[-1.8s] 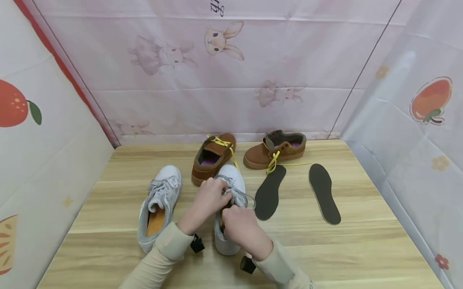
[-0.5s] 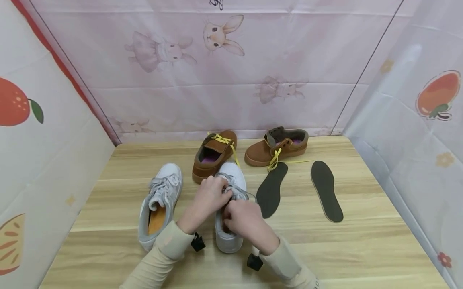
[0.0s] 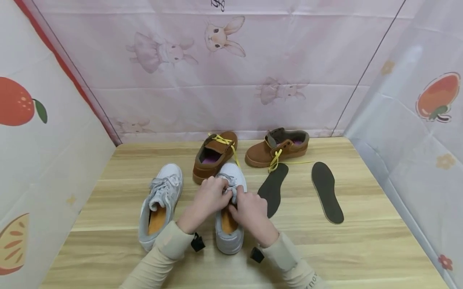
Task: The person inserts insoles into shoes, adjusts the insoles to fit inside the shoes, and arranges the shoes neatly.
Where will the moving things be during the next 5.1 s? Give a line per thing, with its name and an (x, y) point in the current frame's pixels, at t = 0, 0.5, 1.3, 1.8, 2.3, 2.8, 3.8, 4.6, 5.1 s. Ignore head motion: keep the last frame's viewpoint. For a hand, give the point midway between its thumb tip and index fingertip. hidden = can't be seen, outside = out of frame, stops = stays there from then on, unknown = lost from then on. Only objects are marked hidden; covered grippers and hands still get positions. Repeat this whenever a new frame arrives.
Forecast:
white sneaker with orange insole: (230, 208) (231, 208) (230, 209) (233, 219) (221, 242) (208, 237) (197, 223) (187, 213) (187, 212)
white sneaker with orange insole: (161, 206) (161, 206) (161, 206) (161, 206) (161, 206) (161, 206) (161, 206) (161, 206) (150, 208)
left hand: (223, 192) (226, 193) (223, 191) (227, 201) (212, 222) (199, 217) (187, 206) (179, 198) (165, 216)
right hand: (231, 200) (236, 199) (236, 202) (240, 209) (228, 227) (214, 224) (201, 208) (192, 201) (191, 201)

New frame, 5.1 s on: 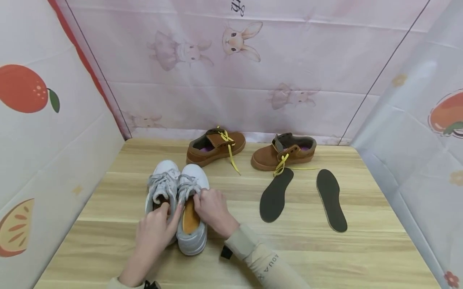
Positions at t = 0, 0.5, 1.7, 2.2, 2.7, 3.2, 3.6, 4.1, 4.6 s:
white sneaker with orange insole: (161, 201) (157, 205) (161, 212) stops
brown shoe with yellow laces: (216, 147) (216, 147) (216, 147) (221, 151) (225, 149) (224, 146) (226, 145) (228, 143) (244, 144)
left hand: (172, 211) (167, 220) (189, 163) (198, 152) (195, 157) (196, 146) (198, 142) (200, 143) (212, 150)
right hand: (197, 198) (193, 199) (195, 191) (208, 175) (215, 176) (218, 176) (222, 176) (224, 160) (225, 151)

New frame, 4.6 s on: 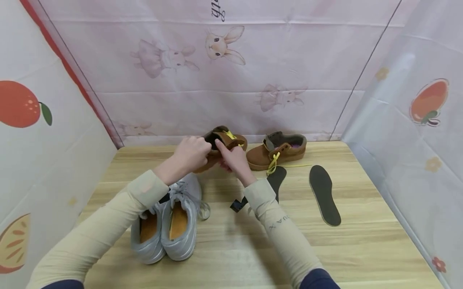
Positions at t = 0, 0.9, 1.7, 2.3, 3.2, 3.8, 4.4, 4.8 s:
brown shoe with yellow laces: (219, 147) (230, 155) (230, 197) (232, 205) (234, 206) (235, 210) stops
left hand: (201, 154) (226, 184) (232, 221) (234, 229) (238, 236) (233, 205) (230, 194) (232, 191)
right hand: (215, 154) (240, 166) (245, 199) (248, 206) (246, 210) (248, 206) (240, 198) (240, 194)

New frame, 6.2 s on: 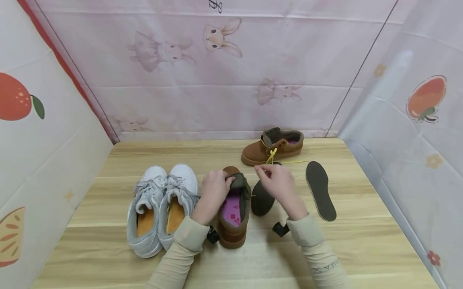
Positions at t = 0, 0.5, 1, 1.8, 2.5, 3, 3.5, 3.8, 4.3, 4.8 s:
brown shoe with yellow laces: (234, 206) (234, 207) (234, 207) (233, 207) (233, 207) (233, 207) (231, 208) (230, 208) (231, 198) (232, 197)
dark insole: (320, 190) (320, 190) (320, 191) (315, 192) (298, 174) (267, 187) (253, 207) (251, 222) (248, 236) (242, 240)
right hand: (253, 167) (303, 165) (314, 186) (310, 184) (292, 161) (255, 171) (240, 193) (238, 207) (234, 227) (226, 230)

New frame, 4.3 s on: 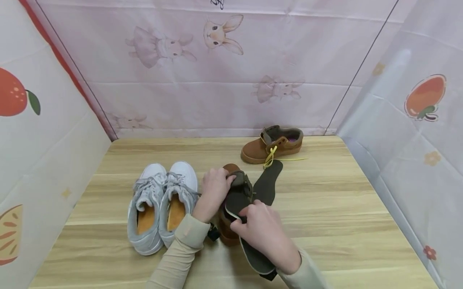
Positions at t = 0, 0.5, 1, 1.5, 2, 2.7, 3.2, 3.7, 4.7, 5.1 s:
dark insole: (250, 234) (244, 237) (241, 231) (237, 217) (234, 214) (235, 205) (235, 203) (232, 200) (227, 207) (226, 207)
right hand: (236, 224) (227, 227) (232, 222) (227, 207) (224, 199) (225, 214) (228, 221) (225, 209) stops

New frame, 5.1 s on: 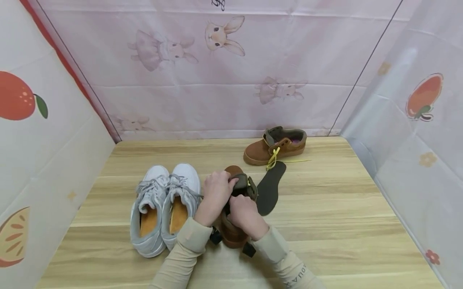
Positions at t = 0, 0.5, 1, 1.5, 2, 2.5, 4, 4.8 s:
right hand: (228, 210) (230, 213) (230, 216) (227, 206) (224, 202) (225, 204) (239, 184) (241, 184)

